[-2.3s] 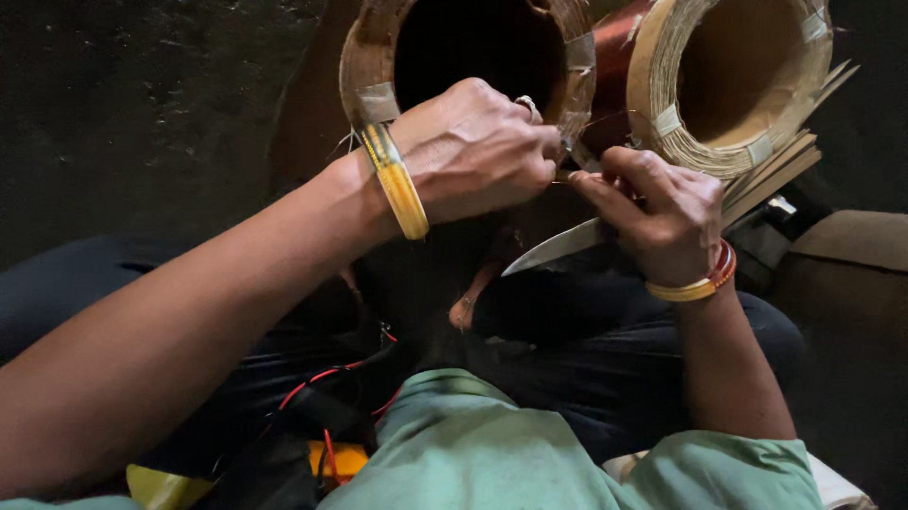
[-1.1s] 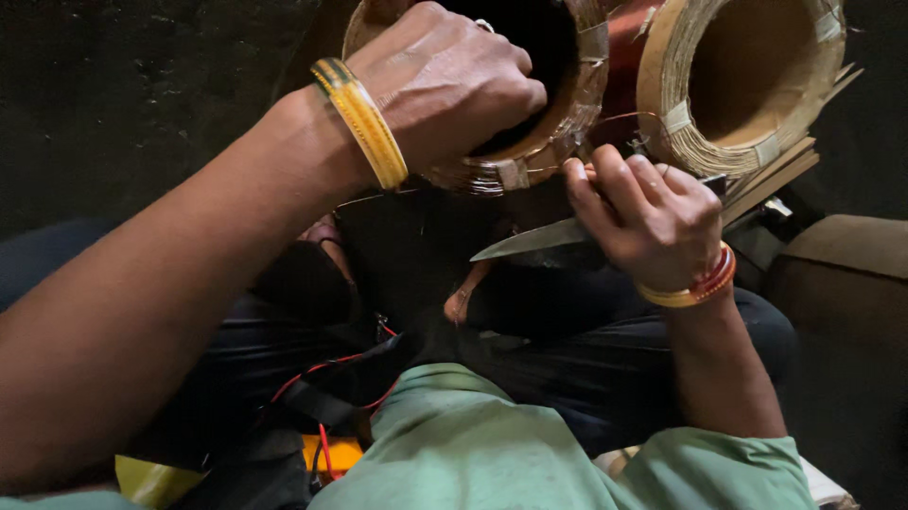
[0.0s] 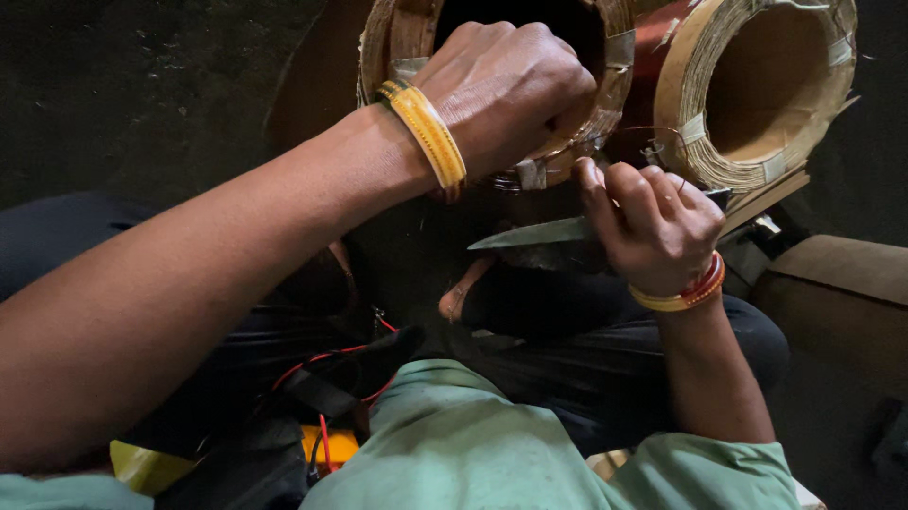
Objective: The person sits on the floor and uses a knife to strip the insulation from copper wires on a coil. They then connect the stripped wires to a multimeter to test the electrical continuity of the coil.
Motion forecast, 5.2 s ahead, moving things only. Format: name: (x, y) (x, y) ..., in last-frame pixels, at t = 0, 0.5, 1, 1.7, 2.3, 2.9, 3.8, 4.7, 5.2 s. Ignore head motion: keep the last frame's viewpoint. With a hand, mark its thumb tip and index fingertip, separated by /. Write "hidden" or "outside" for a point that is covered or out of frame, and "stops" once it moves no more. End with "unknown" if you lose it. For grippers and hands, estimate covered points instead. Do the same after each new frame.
steel knife: (575, 229) (588, 217) (596, 198) (589, 185) (626, 177) (595, 179) (635, 106) (526, 277) (626, 250)
copper wire end of the coil: (613, 136) (607, 134) (603, 127) (564, 147) (579, 156) (528, 171) (485, 190) (464, 181) (511, 179)
left hand: (565, 109)/(557, 116) (572, 117)/(557, 125) (564, 148)/(561, 137) (540, 91)/(539, 70) (502, 121)/(506, 100) (517, 174)/(505, 147) (406, 221)/(404, 224) (515, 141)/(553, 72) (530, 139)/(534, 119)
right hand: (593, 176)/(580, 159) (591, 182)/(579, 154) (588, 176)/(583, 155) (548, 167)/(555, 154) (600, 156)/(594, 153) (573, 168)/(583, 150) (610, 134)/(619, 110) (519, 248)/(509, 224) (613, 204)/(604, 179)

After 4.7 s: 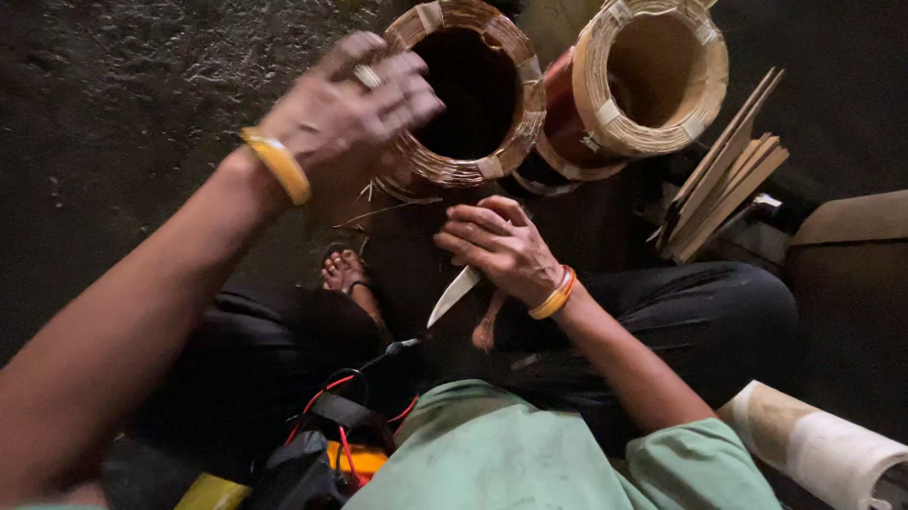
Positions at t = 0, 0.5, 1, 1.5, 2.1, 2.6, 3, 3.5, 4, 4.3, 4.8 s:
steel knife: (471, 275) (541, 228) (546, 220) (569, 163) (602, 150) (574, 167) (607, 250) (494, 377) (515, 233) (506, 193) (488, 191)
copper wire end of the coil: (397, 207) (433, 195) (470, 183) (510, 170) (508, 170) (510, 158) (510, 224) (446, 249) (434, 187) (437, 181) (438, 209)
left hand: (415, 161)/(430, 106) (445, 164)/(443, 147) (453, 173)/(448, 143) (454, 177)/(457, 147) (460, 163)/(461, 126) (462, 166)/(463, 133) (464, 168)/(460, 135) (407, 169)/(397, 117) (421, 194)/(433, 164) (424, 200)/(440, 179) (422, 239)/(435, 251)
right hand: (460, 252)/(442, 232) (521, 195)/(502, 176) (520, 156)/(502, 159) (555, 111)/(537, 124) (576, 118)/(567, 123) (575, 128)/(577, 130) (595, 220)/(596, 234) (450, 357)/(432, 357) (492, 237)/(503, 232) (498, 209)/(497, 203) (487, 198)/(490, 197)

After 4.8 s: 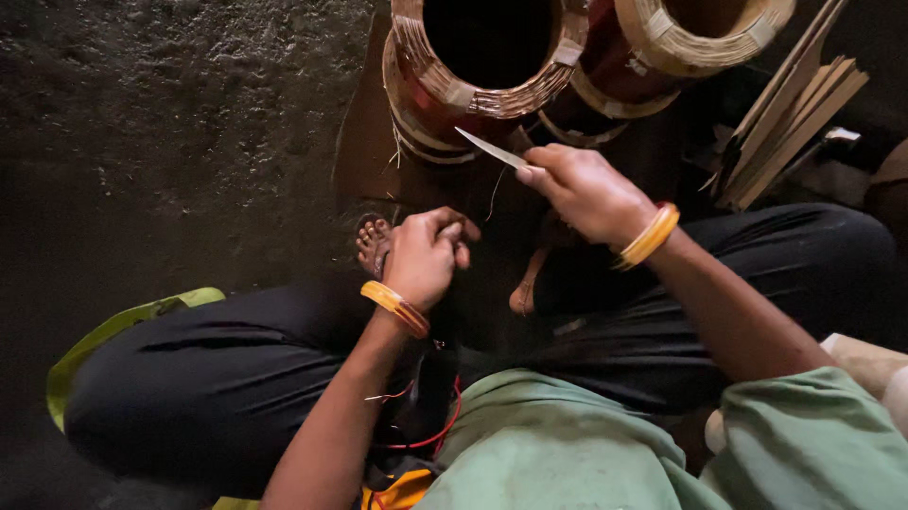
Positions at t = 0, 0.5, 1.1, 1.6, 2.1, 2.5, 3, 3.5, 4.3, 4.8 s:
steel knife: (522, 166) (521, 137) (496, 176) (498, 124) (508, 175) (497, 139) (482, 158) (497, 204) (478, 168) (469, 171)
copper wire end of the coil: (470, 191) (472, 187) (470, 206) (478, 196) (489, 200) (484, 206) (485, 191) (479, 204) (482, 225) (478, 234)
left hand: (456, 226)/(471, 236) (462, 231)/(475, 245) (457, 264)/(455, 273) (471, 277)/(471, 268) (480, 278)/(473, 277) (499, 301)/(492, 308) (513, 306)/(502, 307) (511, 308)/(502, 311) (509, 305)/(497, 314) (492, 312)/(487, 315)
right hand: (522, 174)/(526, 171) (516, 162)/(512, 151) (521, 173)/(515, 165) (529, 146)/(523, 137) (540, 179)/(537, 170) (533, 155)/(525, 137) (525, 167)/(508, 147) (538, 205)/(517, 188) (506, 179)/(501, 179) (469, 173)/(464, 169)

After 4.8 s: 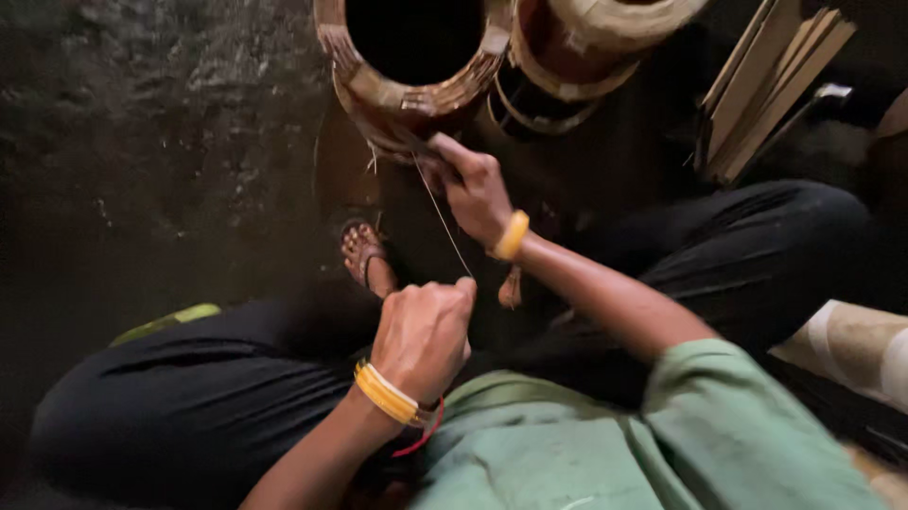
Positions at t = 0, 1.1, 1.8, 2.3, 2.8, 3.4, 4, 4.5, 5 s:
steel knife: (437, 163) (456, 183) (441, 141) (454, 216) (460, 245) (468, 261) (420, 115) (428, 138) (527, 167)
copper wire end of the coil: (445, 229) (346, 177) (431, 210) (426, 207) (431, 214) (439, 213) (446, 209) (446, 212) (369, 197)
left hand: (465, 308)/(460, 312) (246, 230)/(231, 171) (423, 308)/(445, 297) (425, 305)/(443, 294) (445, 319)/(437, 317) (465, 309)/(439, 302) (467, 306)/(445, 308) (474, 318)/(471, 321) (299, 267)/(295, 249)
right hand: (437, 165)/(431, 162) (453, 198)/(432, 181) (456, 142)/(451, 138) (476, 217)/(466, 202) (489, 246)/(473, 233) (495, 255)/(472, 243) (441, 123)/(452, 122) (465, 143)/(464, 138) (536, 179)/(534, 194)

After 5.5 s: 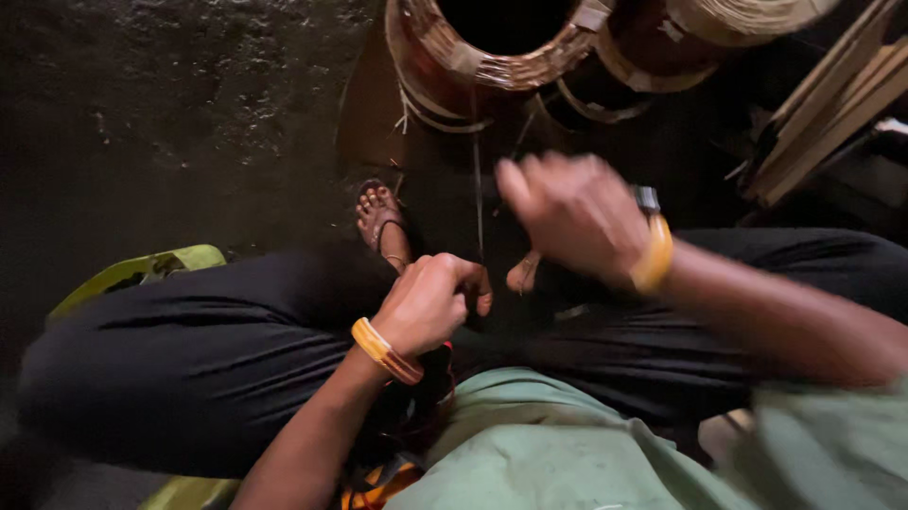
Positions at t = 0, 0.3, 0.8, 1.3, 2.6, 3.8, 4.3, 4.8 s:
steel knife: (508, 176) (497, 82) (506, 187) (527, 244) (577, 210) (542, 124) (544, 149) (497, 256)
copper wire end of the coil: (480, 213) (479, 201) (490, 199) (507, 191) (467, 181) (474, 229) (416, 172) (486, 219)
left hand: (464, 301)/(481, 307) (468, 277)/(463, 284) (483, 297)/(493, 292) (502, 290)/(496, 295) (404, 275)/(437, 246) (479, 312)/(496, 304) (358, 224)/(350, 166) (475, 321)/(491, 312)
right hand: (512, 212)/(510, 171) (522, 94)/(536, 98) (540, 177)/(529, 171) (553, 236)/(542, 238) (584, 220)/(577, 240) (530, 142)/(523, 133) (538, 153)/(528, 112) (525, 253)/(522, 236)

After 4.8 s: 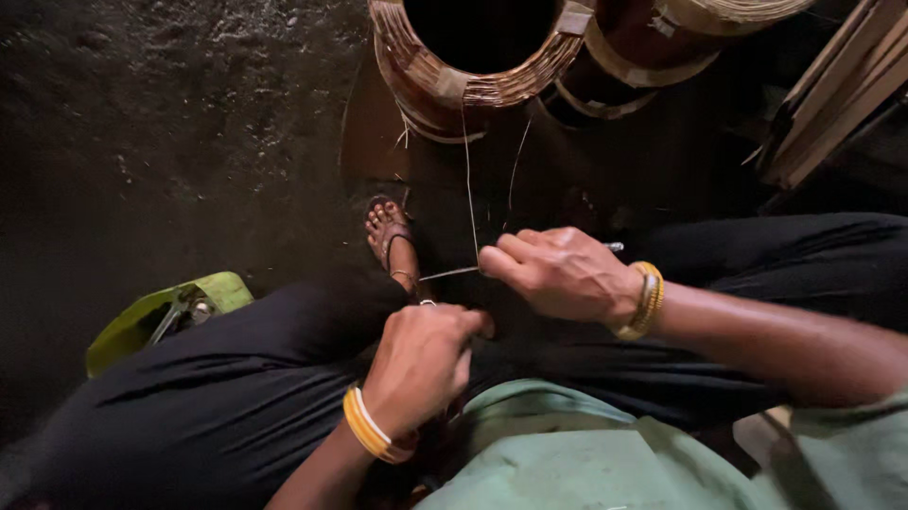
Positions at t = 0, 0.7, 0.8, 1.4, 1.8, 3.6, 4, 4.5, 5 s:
steel knife: (482, 268) (489, 79) (491, 186) (484, 143) (486, 220) hidden hidden hidden hidden
copper wire end of the coil: (472, 227) (477, 218) (474, 222) (478, 223) (463, 230) (397, 252) stops
orange multimeter in black case: (381, 494) (381, 494) (381, 494) (381, 494) (381, 494) (381, 494) (366, 458) (272, 483) (351, 431)
red and black test leads: (447, 387) (447, 387) (447, 387) (447, 387) (447, 387) (447, 387) (403, 359) (440, 360) (491, 362)
left hand: (464, 337)/(480, 325) (465, 336)/(464, 333) (466, 341)/(462, 339) (475, 327)/(480, 323) (518, 350)/(524, 360) (58, 372)/(80, 327) outside/(285, 437) outside/(245, 434) (337, 481)/(293, 413)
right hand: (512, 261)/(505, 245) (516, 100)/(526, 99) (517, 188)/(507, 175) (512, 164)/(519, 163) (485, 266)/(480, 238) (483, 313)/(474, 293) (450, 362)/(404, 333) (483, 322)/(463, 303) (560, 309)/(543, 290)

